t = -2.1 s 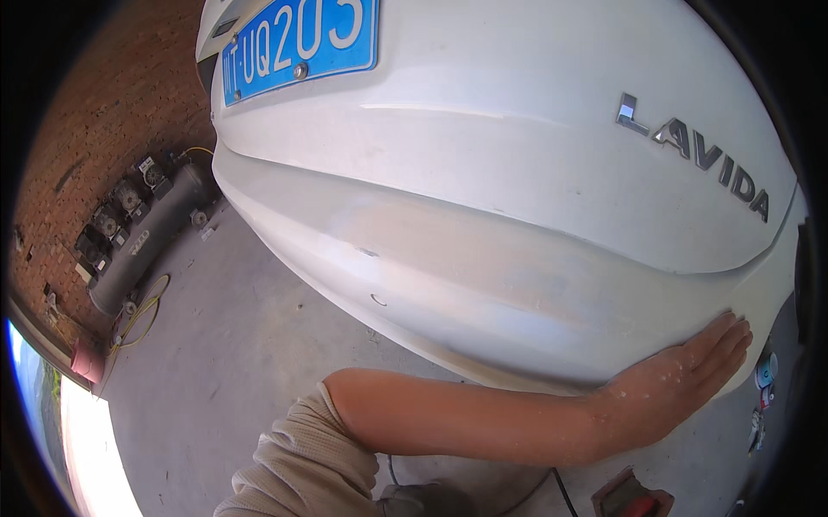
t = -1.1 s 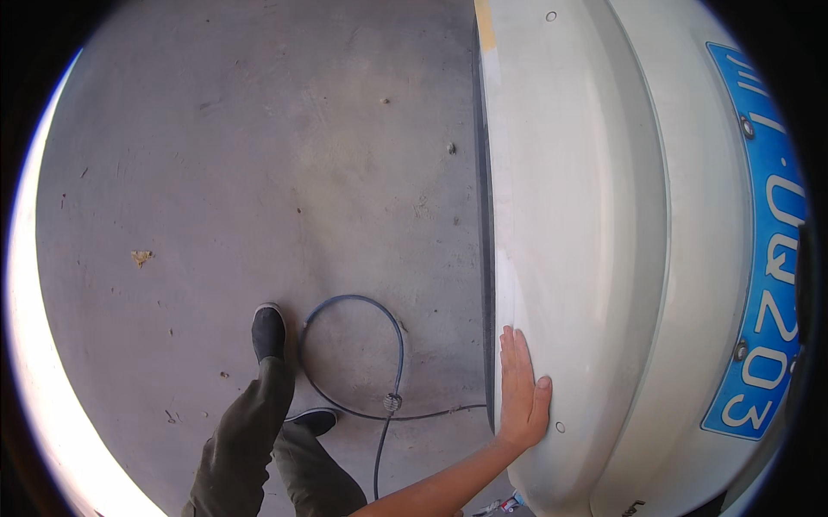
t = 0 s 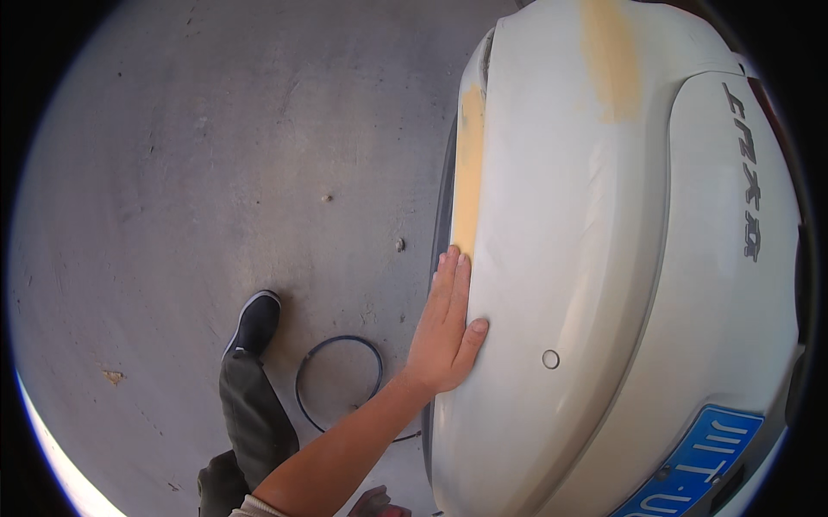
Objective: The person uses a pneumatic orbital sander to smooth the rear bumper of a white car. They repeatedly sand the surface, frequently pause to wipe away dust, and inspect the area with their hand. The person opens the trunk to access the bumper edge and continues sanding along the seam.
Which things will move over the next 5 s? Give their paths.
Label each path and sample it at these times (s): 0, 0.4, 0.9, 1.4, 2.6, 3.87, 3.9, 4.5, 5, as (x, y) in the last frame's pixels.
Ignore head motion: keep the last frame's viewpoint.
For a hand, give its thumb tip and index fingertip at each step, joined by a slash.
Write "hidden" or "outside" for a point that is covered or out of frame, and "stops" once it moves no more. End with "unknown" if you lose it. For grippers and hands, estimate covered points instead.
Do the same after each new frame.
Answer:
red and grey pneumatic sander: (378, 505) (371, 489) (335, 480) (185, 105) hidden (709, 84) (709, 85) hidden hidden
left hand: (479, 319)/(458, 262) (541, 185)/(498, 118) (576, 75)/(578, 41) outside unknown
right hand: (367, 516)/(388, 509) (347, 501)/(375, 490) (306, 485)/(350, 490) (168, 77)/(199, 143) unknown

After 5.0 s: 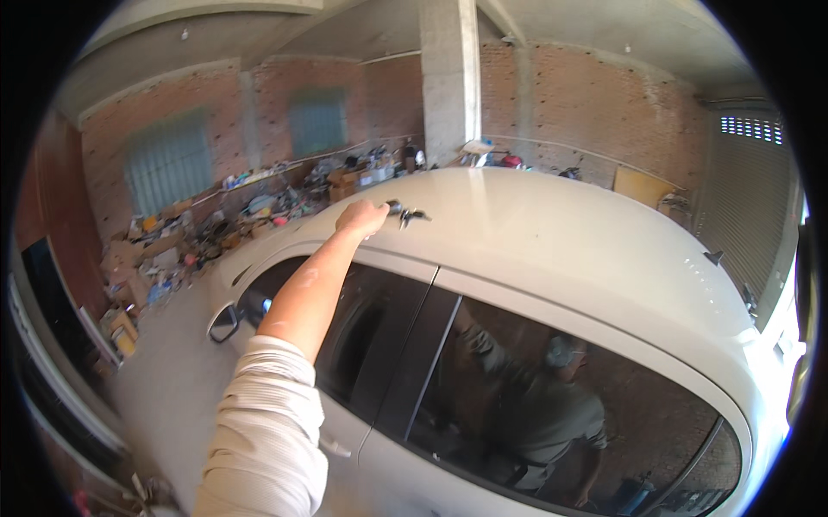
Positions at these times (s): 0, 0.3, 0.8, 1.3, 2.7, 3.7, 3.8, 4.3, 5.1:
car key fob with bunch of keys: (404, 212) (411, 217) (356, 271) (357, 279) (431, 344) (431, 337) (405, 339) (368, 322) (359, 309)
left hand: (386, 209)/(371, 223) (416, 208)/(403, 209) (358, 287)/(370, 247) (349, 301)/(377, 256) (390, 340)/(421, 303) (342, 361)/(359, 325) (336, 372)/(340, 343) (350, 360)/(338, 301) (355, 337)/(356, 299)
right hand: outside/(500, 504) (477, 508)/(498, 499) outside/(497, 515) outside outside outside outside outside outside

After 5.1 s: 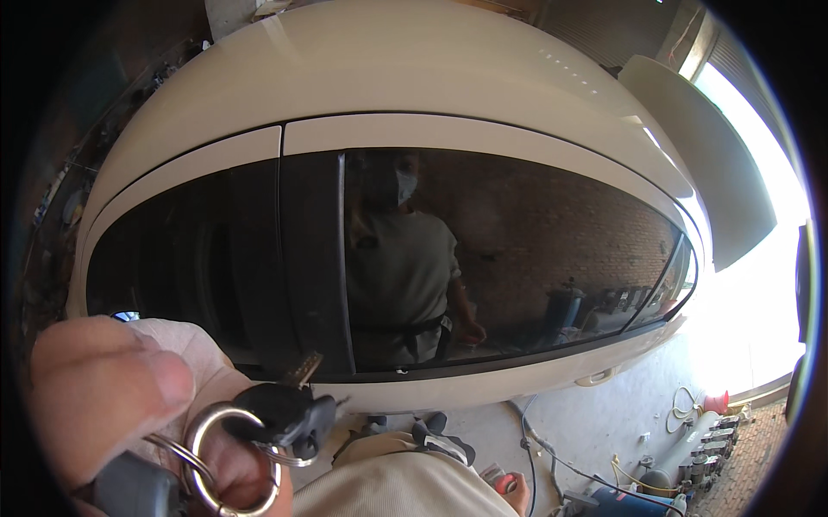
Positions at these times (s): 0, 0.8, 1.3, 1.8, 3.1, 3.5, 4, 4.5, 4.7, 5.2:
red and grey pneumatic sander: (499, 481) (517, 472) (617, 434) (679, 389) (755, 357) (748, 325) (729, 294) (705, 282) (707, 286) (715, 296)
car key fob with bunch of keys: (220, 459) (233, 36) hidden hidden hidden hidden hidden hidden hidden hidden
left hand: (258, 437)/(174, 416) (228, 35)/(240, 15) unknown
right hand: (490, 489)/(509, 478) (508, 477)/(528, 468) (613, 447)/(624, 426) (677, 398)/(681, 388) (759, 359)/(755, 361) (754, 325)/(749, 329) (733, 292)/(730, 297) (705, 286)/(706, 278) (707, 292)/(707, 281) (716, 301)/(718, 296)

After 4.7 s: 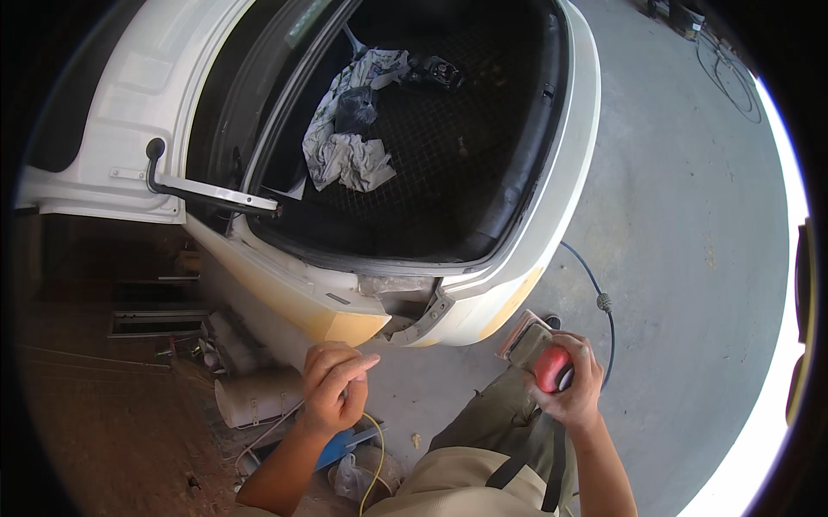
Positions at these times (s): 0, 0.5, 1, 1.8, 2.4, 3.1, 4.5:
red and grey pneumatic sander: (540, 354) (348, 354) (346, 356) (348, 347) (325, 345) (330, 348) (349, 348)
left hand: (359, 365)/(373, 353) (284, 262)/(297, 238) (283, 266)/(296, 242) (282, 266)/(295, 243) (279, 267)/(294, 245) stops
right hand: (528, 373)/(557, 338) (358, 377)/(343, 366) (357, 369)/(340, 359) (348, 363)/(337, 347) (339, 368)/(336, 349) (343, 371)/(341, 356) (348, 367)/(343, 352)

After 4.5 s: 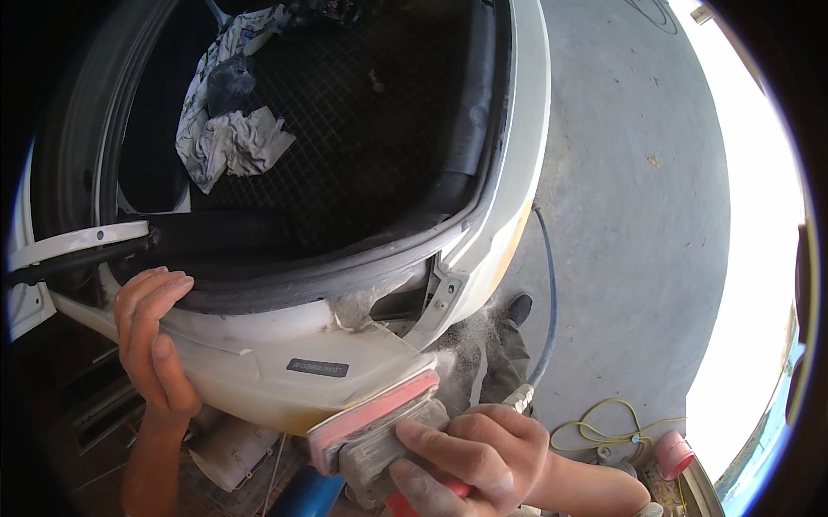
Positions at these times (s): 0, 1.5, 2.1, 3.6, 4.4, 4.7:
red and grey pneumatic sander: (386, 446) (421, 421) (368, 453) (413, 434) (395, 454) (408, 447)
left hand: (168, 339)/(180, 282) (214, 363)/(207, 355) (212, 353)/(210, 354) (223, 347)/(217, 351) (230, 348)/(217, 355) (238, 353)/(221, 359)
right hand: (394, 468)/(393, 471) (409, 444)/(450, 421) (377, 460)/(394, 460) (384, 452)/(456, 437) (394, 468)/(426, 453) (404, 461)/(451, 441)

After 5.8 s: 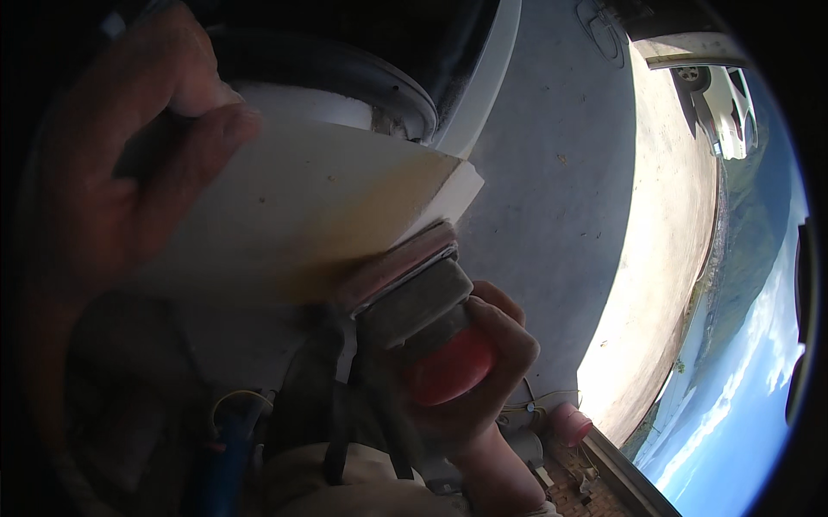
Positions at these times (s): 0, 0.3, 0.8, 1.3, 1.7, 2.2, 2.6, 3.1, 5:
red and grey pneumatic sander: (417, 310) (510, 207) (438, 290) (396, 313) (425, 303) (503, 261) (471, 267) (490, 239) (479, 238)
left hand: (201, 121)/(196, 116) (208, 102)/(192, 104) (220, 92)/(207, 101) (229, 80)/(210, 89) (231, 78)/(216, 84) (222, 88)/(208, 94) (217, 82)/(206, 85) (205, 83)/(195, 87) (208, 104)/(201, 110)
right hand: (382, 340)/(492, 285) (442, 298)/(548, 241) (366, 306)/(534, 267) (344, 322)/(507, 309) (351, 314)/(506, 301) (428, 288)/(556, 270) (399, 318)/(538, 274) (428, 299)/(552, 229) (441, 290)/(565, 212)

